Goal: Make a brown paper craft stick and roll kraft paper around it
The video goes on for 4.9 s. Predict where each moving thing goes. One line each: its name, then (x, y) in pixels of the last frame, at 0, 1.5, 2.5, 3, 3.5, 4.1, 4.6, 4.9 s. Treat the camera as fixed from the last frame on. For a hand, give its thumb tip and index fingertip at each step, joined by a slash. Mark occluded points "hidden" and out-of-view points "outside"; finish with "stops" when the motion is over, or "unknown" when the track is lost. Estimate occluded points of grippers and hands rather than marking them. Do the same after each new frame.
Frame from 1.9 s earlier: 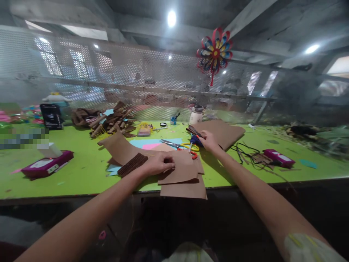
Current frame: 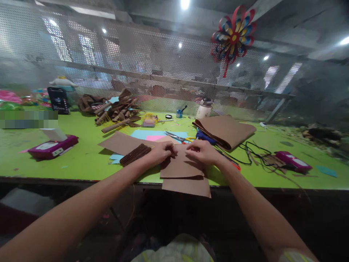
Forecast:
long kraft paper strip: (123, 145) (123, 145) (123, 145) (145, 146) (143, 147) (142, 148) (138, 149) (141, 147)
small kraft paper sheet: (182, 164) (182, 164) (182, 164) (194, 165) (191, 167) (187, 157) stops
small kraft paper sheet: hidden (186, 161) (212, 150) (245, 187) (220, 180) (211, 177) (202, 176) (204, 178)
left hand: (170, 155)/(176, 153) (172, 152)/(174, 145) (169, 149)/(174, 138) (184, 187)/(187, 162) (177, 200)/(189, 165) (176, 171)/(185, 161) (176, 167)/(183, 158) (176, 166)/(183, 158)
right hand: (187, 152)/(187, 151) (186, 171)/(187, 165) (213, 154)/(212, 140) (232, 176)/(227, 168) (212, 165)/(208, 157) (211, 156)/(208, 157) (205, 171)/(200, 171) (208, 168)/(204, 165)

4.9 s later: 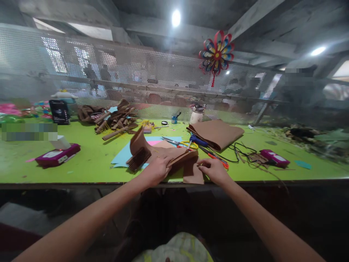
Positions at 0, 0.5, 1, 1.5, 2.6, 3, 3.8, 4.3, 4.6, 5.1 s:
folded brown paper stick: hidden hidden hidden hidden hidden hidden hidden (130, 143) (147, 115) (158, 134)
long kraft paper strip: (141, 149) (153, 142) (146, 144) (134, 148) (136, 142) (128, 135) (120, 141) (116, 144) stops
small kraft paper sheet: (179, 156) (182, 159) (181, 153) (174, 162) (169, 165) (174, 131) (164, 179) (172, 170) (164, 166) (161, 166)
small kraft paper sheet: (193, 172) (195, 175) (184, 169) (187, 178) stops
yellow string: hidden hidden (145, 181) (143, 194) (121, 173) (121, 171) (125, 164) (125, 168) (132, 154) (141, 153)
left hand: (171, 166)/(177, 159) (167, 169)/(171, 165) (167, 159)/(171, 154) (168, 185)/(172, 167) (139, 150)/(136, 149) (138, 144)/(137, 141) unknown
right hand: (200, 166)/(197, 165) (203, 168)/(200, 164) (194, 164)/(194, 151) (210, 163)/(206, 153) (170, 152)/(167, 148) (186, 130)/(185, 129) (167, 160)/(166, 161) (172, 153)/(173, 155) (169, 152)/(172, 155) (169, 152)/(169, 155)

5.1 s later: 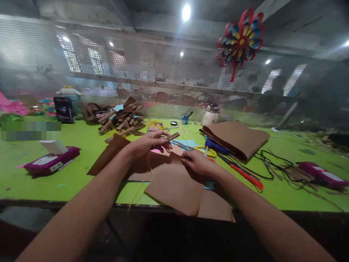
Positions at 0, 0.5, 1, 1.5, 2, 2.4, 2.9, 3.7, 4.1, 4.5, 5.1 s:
folded brown paper stick: (170, 138) (172, 139) (170, 168) (168, 161) (170, 158) (168, 158) (168, 165) stops
small kraft paper sheet: (177, 185) (183, 178) (187, 181) (186, 181) (185, 167) stops
yellow string: (149, 162) (147, 167) (179, 161) (138, 187) (141, 181) (169, 158) (180, 167) (178, 170) (137, 196) (133, 200) (181, 167)
left hand: (168, 141)/(173, 138) (169, 145)/(176, 141) (167, 170)/(171, 170) (167, 163)/(172, 162) (166, 161)/(172, 158) (165, 162)/(171, 158) (166, 167)/(173, 165) (162, 169)/(167, 166) (158, 169)/(161, 170) (166, 173)/(166, 168) (167, 168)/(164, 168)
right hand: (182, 161)/(182, 164) (186, 155)/(180, 153) (180, 153)/(178, 155) (181, 167)/(167, 153) (176, 166)/(176, 165) (199, 148)/(202, 157) (208, 176)/(203, 171) unknown

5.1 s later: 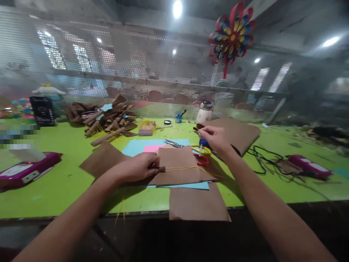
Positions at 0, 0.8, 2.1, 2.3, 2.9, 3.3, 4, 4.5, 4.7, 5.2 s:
blue hot glue gun: (205, 144) (205, 142) (186, 148) (187, 148) (186, 149) (184, 150) (181, 150) (180, 152) (181, 152) (182, 149)
folded brown paper stick: (160, 170) (159, 169) (159, 170) (160, 170) (159, 172) (158, 178) stops
yellow string: (174, 169) (177, 168) (170, 170) (170, 170) (171, 173) (172, 176) stops
light blue paper scrap: hidden hidden (167, 158) (169, 157) (167, 162) (166, 163) (164, 163) (164, 164) (164, 164) (162, 158)
left hand: (160, 170)/(157, 171) (156, 170)/(156, 170) (157, 171)/(158, 169) (156, 171)/(157, 169) (160, 171)/(156, 172) (165, 166)/(161, 160) (162, 163)/(161, 165) (163, 162)/(161, 165) (163, 162)/(160, 165) (159, 156)/(157, 161)
right hand: (198, 134)/(197, 136) (209, 148)/(208, 145) (193, 153)/(191, 159) (194, 153)/(191, 157) (194, 152)/(191, 161) (190, 153)/(189, 162) (186, 153)/(186, 163) (185, 154)/(185, 163) (185, 155)/(185, 163) (187, 151)/(187, 159)

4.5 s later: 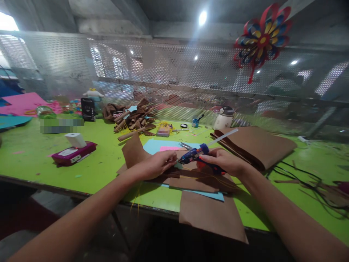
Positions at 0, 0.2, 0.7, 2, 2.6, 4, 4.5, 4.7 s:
light blue paper scrap: (178, 164) (178, 165) (176, 158) outside hidden hidden hidden hidden
left hand: (178, 162)/(175, 165) (177, 162)/(174, 165) (174, 156)/(172, 160) outside outside (170, 171)/(170, 173) (171, 172)/(169, 170) (170, 173)/(168, 169)
right hand: (200, 157)/(199, 167) (199, 158)/(199, 167) (202, 155)/(201, 163) (198, 160)/(196, 169) (198, 161)/(195, 170) (207, 158)/(202, 165) (205, 159)/(203, 167) (203, 160)/(203, 170)

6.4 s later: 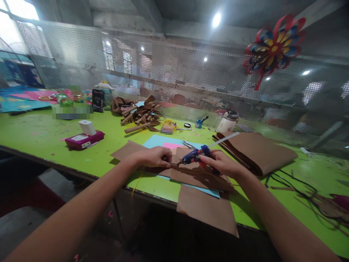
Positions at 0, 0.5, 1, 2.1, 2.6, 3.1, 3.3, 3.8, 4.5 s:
blue hot glue gun: (196, 155) (195, 155) (196, 155) (195, 156) (197, 154) (201, 151) (202, 149) (199, 152) (199, 152)
yellow string: (183, 169) (183, 169) (183, 169) (183, 169) (183, 169) (184, 166) (185, 165) (139, 180) (139, 180)
left hand: (170, 166)/(169, 164) (170, 167)/(169, 164) (170, 167)/(169, 165) (172, 166)/(169, 165) (172, 166)/(170, 164) (172, 161)/(170, 161) (173, 160)/(172, 161) (176, 162)/(169, 162) (174, 167)/(172, 158)
right hand: (200, 158)/(202, 167) (199, 157)/(203, 168) (201, 157)/(207, 168) (199, 158)/(205, 168) (201, 157)/(207, 167) (205, 153)/(209, 164) (207, 150)/(208, 162) (205, 155)/(206, 166) (204, 155)/(205, 167)

